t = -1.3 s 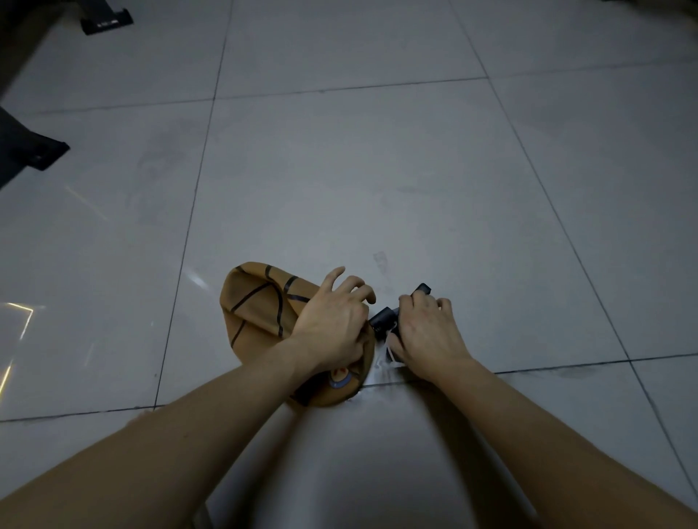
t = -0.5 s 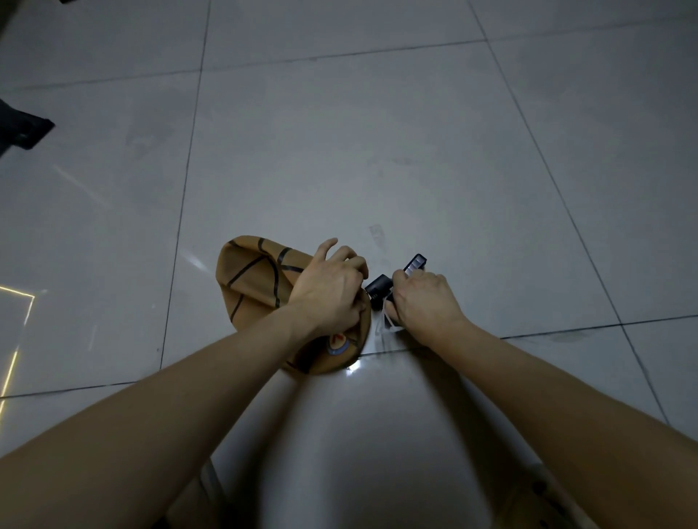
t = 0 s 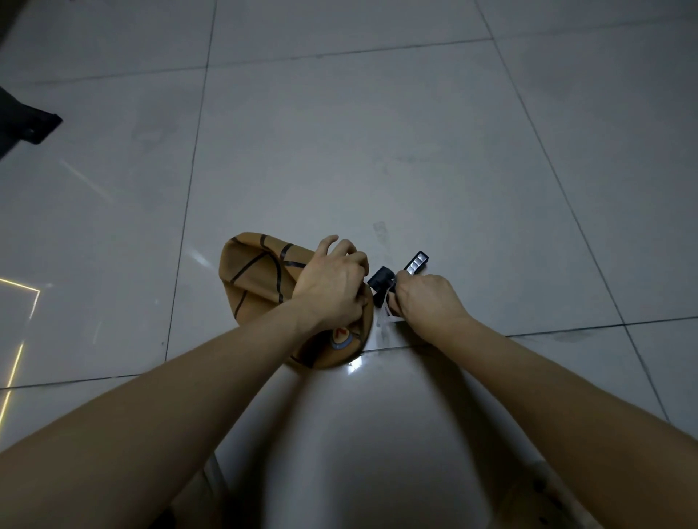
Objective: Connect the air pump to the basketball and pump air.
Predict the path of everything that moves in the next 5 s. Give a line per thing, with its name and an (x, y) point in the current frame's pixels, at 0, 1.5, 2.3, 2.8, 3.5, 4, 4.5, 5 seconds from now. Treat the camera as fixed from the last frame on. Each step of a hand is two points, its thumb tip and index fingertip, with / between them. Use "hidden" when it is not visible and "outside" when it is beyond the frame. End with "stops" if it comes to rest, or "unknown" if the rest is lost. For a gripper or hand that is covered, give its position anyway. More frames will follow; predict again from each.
deflated brown basketball: (284, 292) (287, 343) stops
black hand air pump with hose: (388, 281) (462, 312) (480, 314) (481, 334) (513, 381) (506, 406) (470, 403) (454, 355)
left hand: (364, 289)/(358, 280) (471, 268)/(459, 250) (556, 318)/(582, 300) (529, 324)/(552, 310) (598, 388)/(618, 371) (569, 451)/(602, 412) (524, 448)/(545, 407) (533, 410)/(563, 375)
right hand: (397, 287)/(405, 285) (452, 330)/(488, 306) (496, 347)/(476, 329) (492, 354)/(478, 362) (592, 424)/(599, 430) outside/(628, 494) (524, 406)/(462, 371) (523, 432)/(496, 398)

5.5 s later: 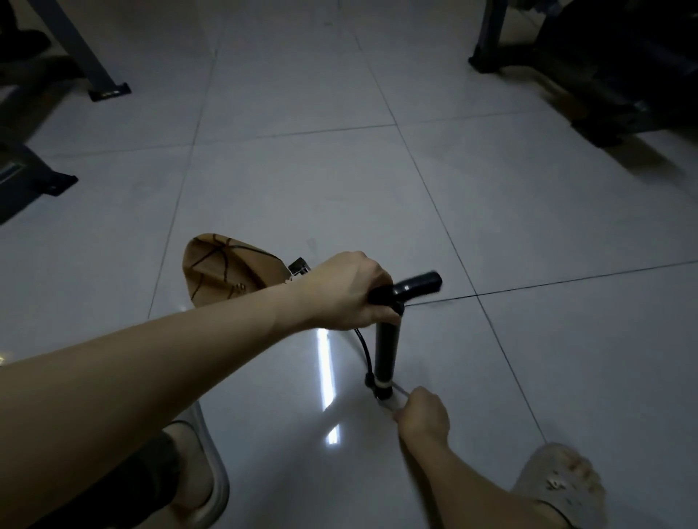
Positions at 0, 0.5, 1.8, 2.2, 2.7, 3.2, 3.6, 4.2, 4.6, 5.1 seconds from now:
black hand air pump with hose: (386, 340) (388, 349) (390, 344) (391, 345) (402, 357) (376, 363) (381, 366) (380, 362) (377, 364) (373, 366)
left hand: (399, 313)/(377, 303) (389, 331)/(390, 321) (362, 332)/(365, 307) (374, 306)/(365, 312) (281, 260)/(271, 250) (299, 272)/(286, 274) (299, 274)/(284, 279) (298, 273)/(283, 274) (272, 292)/(280, 269) (288, 283)/(280, 276)
right hand: (402, 409)/(408, 409) (476, 393)/(465, 379) (419, 338)/(417, 322) (398, 313)/(415, 318) (322, 264)/(322, 260) (313, 278)/(306, 270) (307, 285)/(308, 274) (311, 270)/(306, 267) (300, 269)/(304, 268) (300, 267)/(299, 271)

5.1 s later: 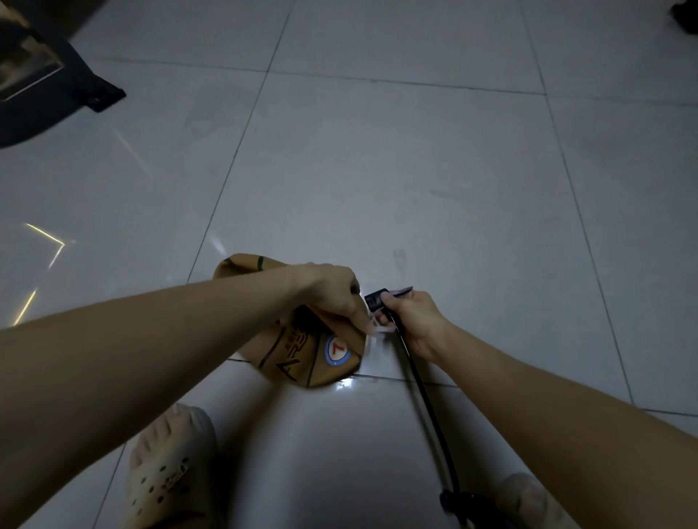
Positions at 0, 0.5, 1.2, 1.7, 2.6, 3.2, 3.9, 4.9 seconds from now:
deflated brown basketball: (297, 327) (287, 314) (284, 314) (284, 312) (283, 310) (285, 308) stops
black hand air pump with hose: (469, 504) (467, 505) (466, 501) (464, 498) (467, 501) (470, 501) (476, 506) (485, 514)
left hand: (367, 334)/(352, 306) (358, 310)/(351, 298) (365, 310)/(353, 301) (370, 308)/(356, 294) (370, 310)/(355, 297) (369, 310)/(365, 287) (368, 310)/(388, 280) (365, 307)/(386, 280)
right hand: (382, 299)/(379, 305) (383, 297)/(380, 305) (384, 298)/(382, 310) (396, 266)/(384, 310) (410, 271)/(374, 321) (402, 274)/(375, 316) (405, 275)/(381, 319) (406, 297)/(392, 316)

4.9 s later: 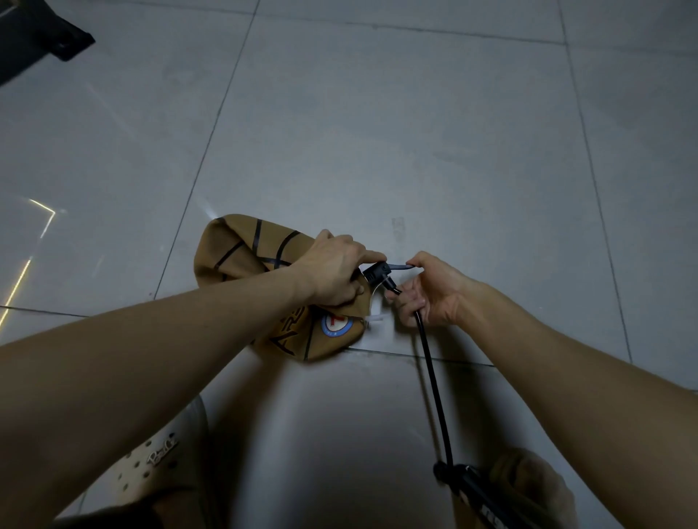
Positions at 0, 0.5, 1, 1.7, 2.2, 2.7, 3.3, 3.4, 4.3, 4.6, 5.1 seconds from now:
deflated brown basketball: (278, 281) (281, 281) (281, 283) (281, 301) hidden hidden hidden hidden hidden hidden hidden
black hand air pump with hose: (480, 493) (492, 508) (498, 517) outside outside (595, 509) (515, 485) (506, 482) (513, 499) (519, 508) (547, 497)
left hand: (360, 280)/(383, 251) (360, 281)/(383, 254) (362, 282)/(382, 252) (366, 281)/(386, 244) (613, 391)/(567, 303) outside outside outside outside outside unknown
right hand: (404, 269)/(389, 290) (401, 277)/(388, 294) (397, 278)/(390, 293) (412, 276)/(410, 305) (620, 389)/(613, 399) outside outside outside outside outside outside

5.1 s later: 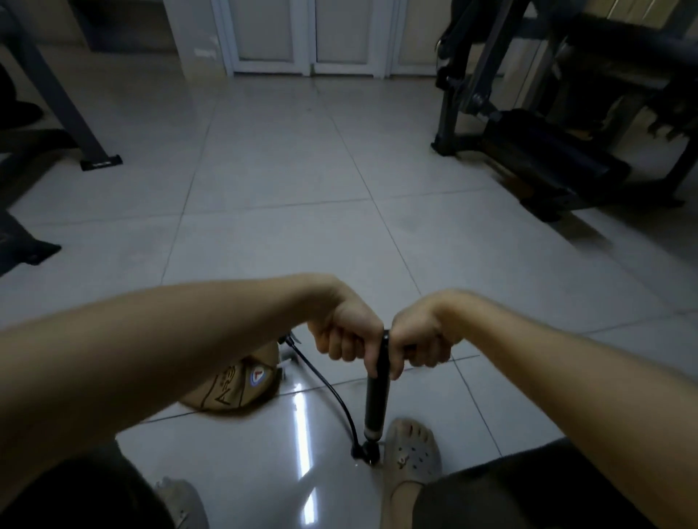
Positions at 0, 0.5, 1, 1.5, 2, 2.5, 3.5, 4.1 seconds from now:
black hand air pump with hose: (376, 398) (374, 414) (376, 397) (375, 411) (377, 398) (373, 416) (376, 415) (377, 411)
right hand: (402, 376)/(407, 349) (395, 404)/(399, 388) (399, 369)/(403, 348) (396, 397)/(398, 380) (401, 373)/(402, 358) (395, 402)/(395, 397) (398, 406)/(399, 402) (401, 396)/(401, 395)

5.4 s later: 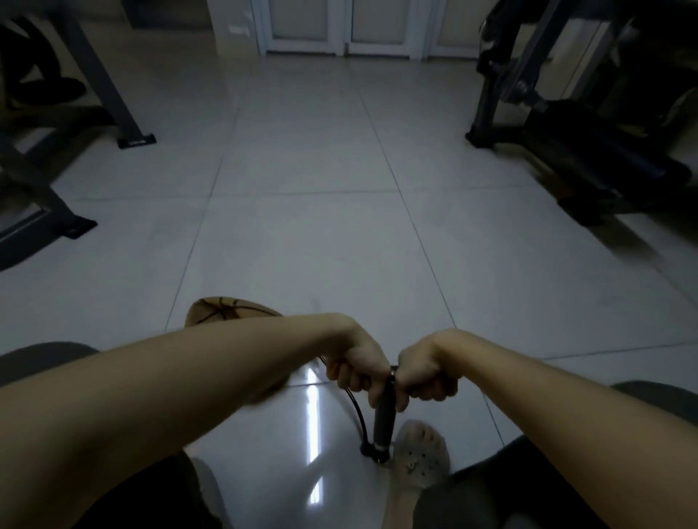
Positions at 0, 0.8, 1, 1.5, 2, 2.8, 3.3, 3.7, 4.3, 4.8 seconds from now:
black hand air pump with hose: (385, 414) (388, 420) (385, 421) (387, 398) (391, 404) (388, 421) (392, 397) (389, 434) (389, 407) (388, 411)
left hand: (363, 399)/(367, 374) (371, 412)/(373, 403) (363, 405)/(365, 392) (364, 372)/(370, 350) (367, 377)/(372, 357) (367, 413)/(370, 404) (373, 371)/(375, 346) (376, 439)/(377, 432) (374, 387)/(373, 362) (368, 389)/(367, 367)
right hand: (406, 407)/(413, 384) (412, 413)/(413, 407) (410, 409)/(413, 401) (417, 374)/(416, 365) (417, 383)/(421, 369) (414, 414)/(415, 412) (425, 375)/(425, 352) (416, 431)/(416, 425) (416, 386)/(416, 375) (407, 391)/(415, 368)

